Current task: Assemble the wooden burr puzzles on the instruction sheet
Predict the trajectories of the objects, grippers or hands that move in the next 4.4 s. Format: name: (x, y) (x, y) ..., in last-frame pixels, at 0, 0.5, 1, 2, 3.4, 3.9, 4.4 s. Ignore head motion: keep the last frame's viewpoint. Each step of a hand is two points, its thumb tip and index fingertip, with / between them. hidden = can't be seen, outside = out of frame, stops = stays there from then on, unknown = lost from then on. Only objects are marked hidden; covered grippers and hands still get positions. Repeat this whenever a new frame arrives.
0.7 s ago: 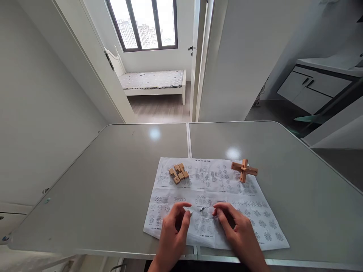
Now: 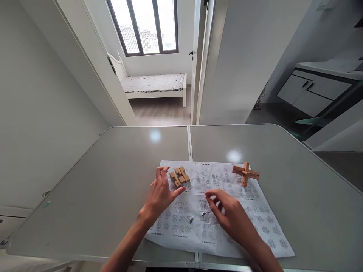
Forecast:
light wooden notched puzzle piece: (175, 179) (171, 177) (166, 161) (173, 159) (177, 179) (180, 175) (178, 171)
light wooden notched puzzle piece: (184, 174) (184, 175) (185, 175) (188, 164) (185, 178) (188, 174) (199, 165)
left hand: (183, 187)/(172, 169) (179, 184)/(173, 171) (162, 151)/(172, 166) (176, 162)/(179, 157) (184, 179)/(184, 186) (184, 172)/(195, 185) (175, 162)/(186, 166)
right hand: (208, 200)/(204, 199) (187, 185)/(183, 166) (189, 180)/(185, 172) (194, 167)/(192, 165) (185, 175)/(181, 168) (190, 169)/(191, 170) (205, 157)/(202, 164)

